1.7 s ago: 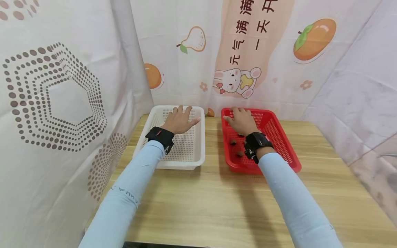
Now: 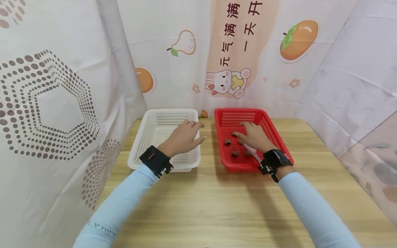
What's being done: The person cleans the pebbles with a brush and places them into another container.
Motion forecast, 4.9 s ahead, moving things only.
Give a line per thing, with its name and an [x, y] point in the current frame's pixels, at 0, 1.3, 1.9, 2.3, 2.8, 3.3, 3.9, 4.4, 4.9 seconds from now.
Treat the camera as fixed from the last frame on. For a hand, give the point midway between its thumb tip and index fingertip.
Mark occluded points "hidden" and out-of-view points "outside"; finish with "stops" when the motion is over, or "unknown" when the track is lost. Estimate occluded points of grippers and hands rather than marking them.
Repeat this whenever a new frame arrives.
pink brush with white bristles: [252, 151] [247, 148] [246, 147] [245, 146] [247, 144] [256, 131] [268, 131] [274, 130] [279, 129]
left hand: [207, 132] [233, 167] [233, 167] [233, 167] [233, 168] [232, 168] [231, 154] [236, 141] [243, 148]
right hand: [242, 130] [262, 163] [263, 162] [264, 162] [262, 159] [272, 145] [282, 144] stops

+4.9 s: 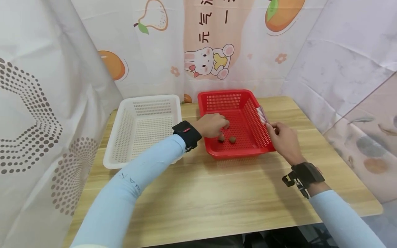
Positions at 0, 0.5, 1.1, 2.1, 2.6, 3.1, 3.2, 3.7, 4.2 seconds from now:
pink brush with white bristles: [264, 118] [265, 118] [266, 117] [266, 117] [265, 117] [265, 117] [265, 117] [261, 118] [249, 118]
small dark pebble: [221, 139] hidden hidden hidden hidden [229, 130] [229, 129] [228, 125] [226, 122]
left hand: [229, 135] [230, 138] [228, 141] [228, 140] [230, 139] [235, 135] [235, 135] [238, 124] [233, 117]
right hand: [272, 126] [273, 126] [274, 127] [273, 127] [272, 127] [273, 128] [273, 128] [269, 128] [258, 129]

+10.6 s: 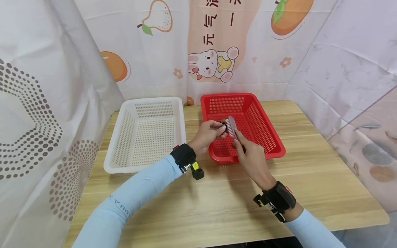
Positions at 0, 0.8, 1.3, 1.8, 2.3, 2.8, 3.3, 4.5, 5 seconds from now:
small dark pebble: [225, 127] [224, 125] [224, 126] [221, 125] [223, 124] [223, 125] [186, 117] [160, 134] [160, 135]
left hand: [228, 127] [228, 125] [229, 127] [225, 124] [227, 122] [225, 125] [190, 117] [165, 136] [164, 137]

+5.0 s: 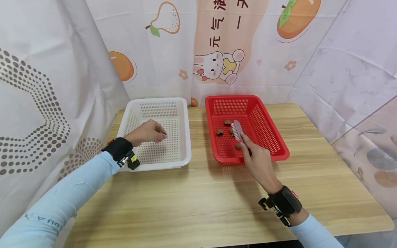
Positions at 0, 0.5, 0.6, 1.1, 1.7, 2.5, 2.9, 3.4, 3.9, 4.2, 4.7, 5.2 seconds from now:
pink brush with white bristles: [238, 132] [238, 133] [238, 133] [238, 133] [238, 132] [238, 132] [239, 132] [238, 132] [239, 132] [239, 132] [240, 132] [257, 129]
small dark pebble: [164, 134] [163, 130] [163, 129] [164, 127] [166, 123] [167, 122] [170, 121] [171, 121] [174, 123] [174, 124] stops
left hand: [168, 137] [167, 134] [167, 134] [168, 132] [171, 126] [171, 125] [173, 126] [174, 125] [175, 127] [175, 128] [175, 128] [188, 110]
right hand: [245, 139] [245, 140] [245, 140] [245, 139] [244, 140] [244, 140] [244, 140] [245, 140] [244, 139] [245, 140] [246, 140] [264, 137]

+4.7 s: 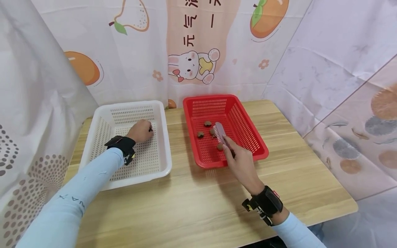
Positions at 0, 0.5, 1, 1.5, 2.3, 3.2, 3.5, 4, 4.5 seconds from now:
pink brush with white bristles: [221, 134] [237, 130] [246, 129] stops
left hand: [152, 133] [165, 114] [220, 140] [229, 148] [233, 143] [208, 134] stops
right hand: [227, 142] [244, 138] [252, 136] stops

